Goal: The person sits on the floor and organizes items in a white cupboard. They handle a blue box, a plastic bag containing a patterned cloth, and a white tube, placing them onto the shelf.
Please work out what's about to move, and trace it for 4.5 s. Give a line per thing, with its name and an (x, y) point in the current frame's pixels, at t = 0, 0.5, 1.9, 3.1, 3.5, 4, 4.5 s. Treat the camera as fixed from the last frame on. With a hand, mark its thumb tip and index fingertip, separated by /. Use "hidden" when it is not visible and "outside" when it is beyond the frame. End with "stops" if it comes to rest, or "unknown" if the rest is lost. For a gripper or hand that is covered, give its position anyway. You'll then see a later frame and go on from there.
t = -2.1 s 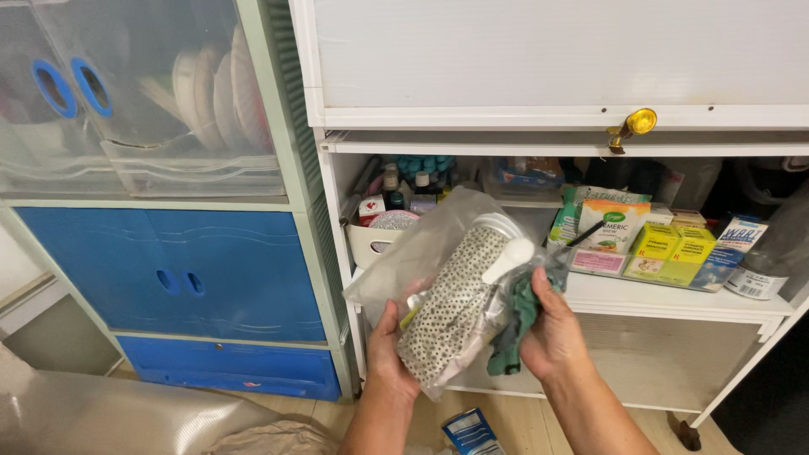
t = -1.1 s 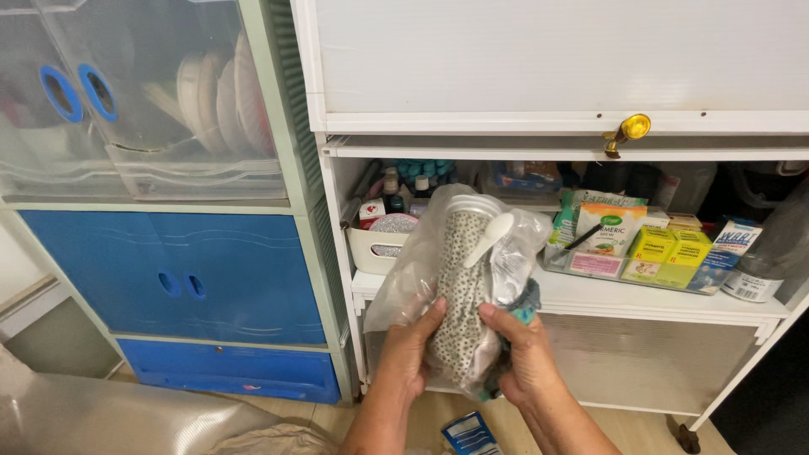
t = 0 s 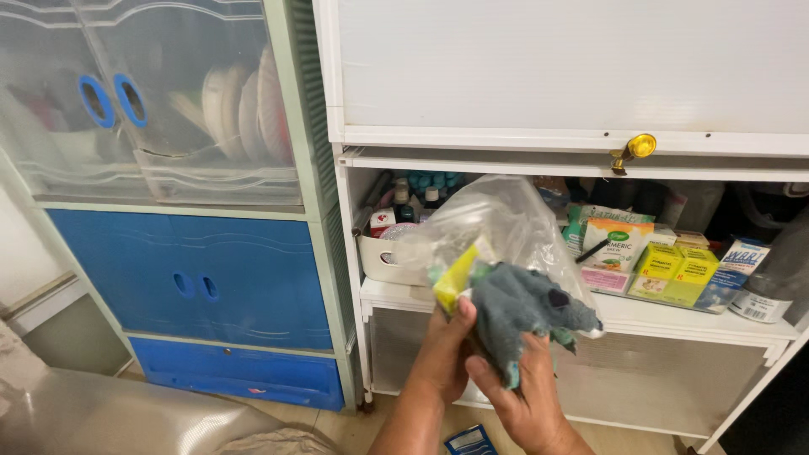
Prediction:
clear zip bag with patterned cloth: (480, 246) (451, 263) (457, 283) (492, 301) (464, 284) (462, 293) (506, 340)
gray-green cleaning rag: (521, 310) (514, 308) (536, 299) (595, 258) (590, 261) (527, 279) (483, 303)
left hand: (465, 301)/(476, 276) (399, 287)/(455, 270) (427, 301)/(459, 283) (439, 300)/(437, 290) (420, 281)/(426, 262) (466, 319)/(467, 277) (428, 283)/(473, 296)
right hand: (479, 366)/(489, 336) (485, 377)/(490, 309) (531, 275)/(518, 278) (558, 259)/(575, 232) (523, 296)/(531, 284) (503, 284)/(499, 267) (453, 360)/(458, 307)

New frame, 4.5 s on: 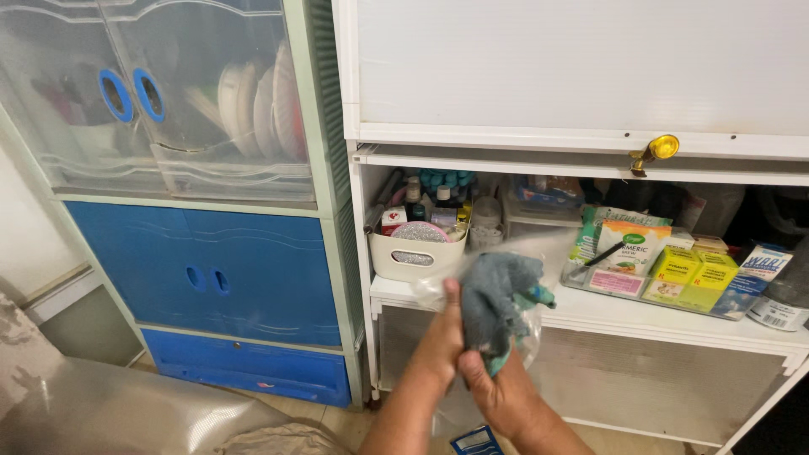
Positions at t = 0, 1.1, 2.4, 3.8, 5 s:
clear zip bag with patterned cloth: (521, 339) (490, 352) (499, 270) (517, 341) (450, 309)
gray-green cleaning rag: (498, 301) (565, 276) (482, 312) (604, 278) (551, 316)
left hand: (443, 280)/(487, 294) (452, 279)/(523, 283) (432, 285)/(472, 263) (487, 347)/(472, 302) (414, 297)/(431, 304)
right hand: (468, 358)/(472, 305) (566, 281)/(563, 260) (463, 350)/(472, 314) (567, 269)/(571, 257) (519, 316)/(530, 313)

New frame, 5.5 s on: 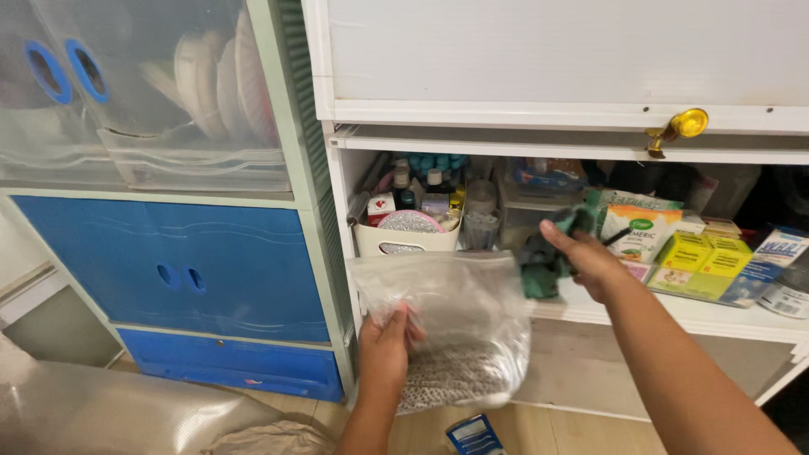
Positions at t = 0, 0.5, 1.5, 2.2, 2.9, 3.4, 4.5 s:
clear zip bag with patterned cloth: (453, 331) (497, 366) (487, 415) (506, 405) (479, 421) (488, 410) (498, 431)
gray-green cleaning rag: (546, 255) (543, 278) stops
left hand: (402, 306)/(414, 313) (441, 311)/(449, 314) (501, 327)/(495, 321) (489, 331)/(491, 336) (497, 328)/(507, 345) (467, 313)/(478, 324) (503, 343)/(504, 356)
right hand: (544, 228)/(553, 232) (504, 291)/(502, 299) (504, 318)/(496, 320) (498, 325)/(497, 343) (511, 320)/(514, 343) (519, 320)/(523, 338) (513, 333)/(507, 341)

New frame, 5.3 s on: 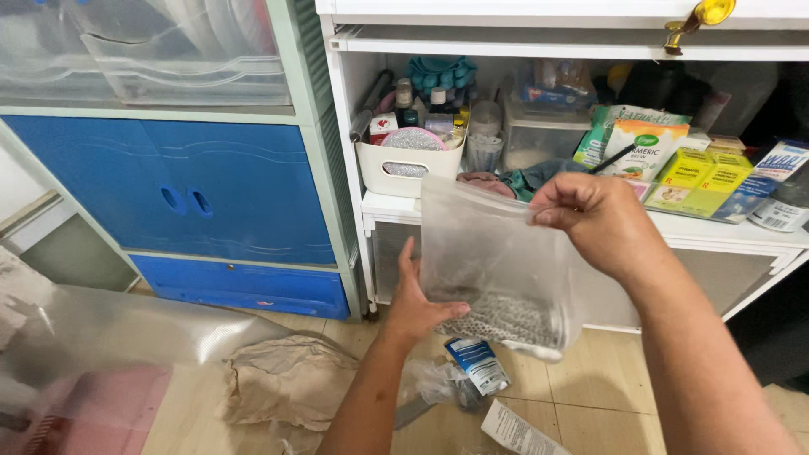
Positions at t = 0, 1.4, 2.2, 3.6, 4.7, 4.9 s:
clear zip bag with patterned cloth: (496, 272) (490, 236) (504, 266) (484, 315) (495, 312) (493, 303)
left hand: (469, 308)/(411, 240) (436, 254)/(439, 254) (475, 237)/(414, 189) (487, 242)/(480, 243) (498, 248)/(489, 249) (490, 250)/(485, 249)
right hand: (542, 216)/(538, 213) (552, 239)/(549, 224) (538, 201)/(532, 201) (504, 241)/(508, 237) (528, 250)/(515, 252) (536, 241)/(524, 245)

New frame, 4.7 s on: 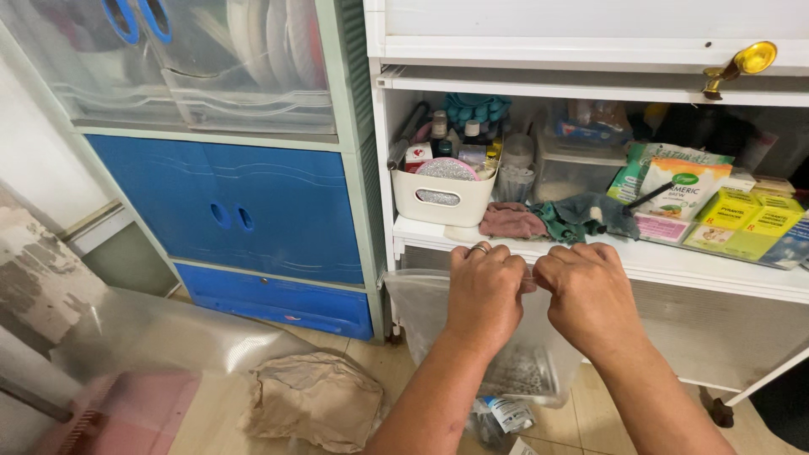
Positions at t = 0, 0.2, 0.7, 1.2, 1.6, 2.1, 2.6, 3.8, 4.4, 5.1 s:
clear zip bag with patterned cloth: (525, 344) (522, 335) (523, 342) (521, 336) (519, 343) (515, 335) (510, 351) (522, 312) (519, 267) (526, 239)
left hand: (529, 281)/(520, 281) (521, 282)/(516, 281) (514, 278)/(514, 277) (508, 278)/(501, 278) (506, 278)/(506, 278) (490, 269)/(492, 272) (512, 273)/(500, 257) (514, 320)/(499, 257) (468, 274)/(473, 270) (450, 251)/(460, 233)
right hand: (559, 285)/(547, 285) (568, 276)/(555, 280) (544, 278)/(538, 282) (557, 275)/(547, 270) (542, 281)/(531, 284) (553, 275)/(548, 275) (538, 274)/(535, 275) (565, 240)/(568, 231) (584, 223)/(623, 181) (590, 266)/(578, 238)

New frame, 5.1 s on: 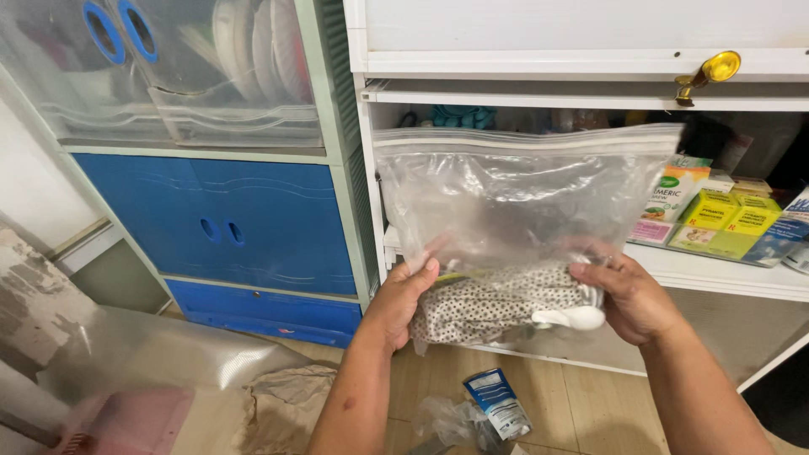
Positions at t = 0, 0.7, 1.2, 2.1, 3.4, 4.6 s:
clear zip bag with patterned cloth: (512, 246) (515, 275) (510, 247) (475, 261) (491, 291) (495, 299)
left hand: (437, 259)/(448, 242) (436, 268)/(440, 257) (419, 253)/(448, 249) (406, 243)/(438, 228) (464, 245)/(440, 223) (495, 241)/(470, 222)
right hand: (575, 271)/(563, 244) (602, 254)/(585, 233) (592, 293)/(584, 225) (612, 245)/(528, 247) (520, 258)/(528, 200) (508, 251)/(503, 212)

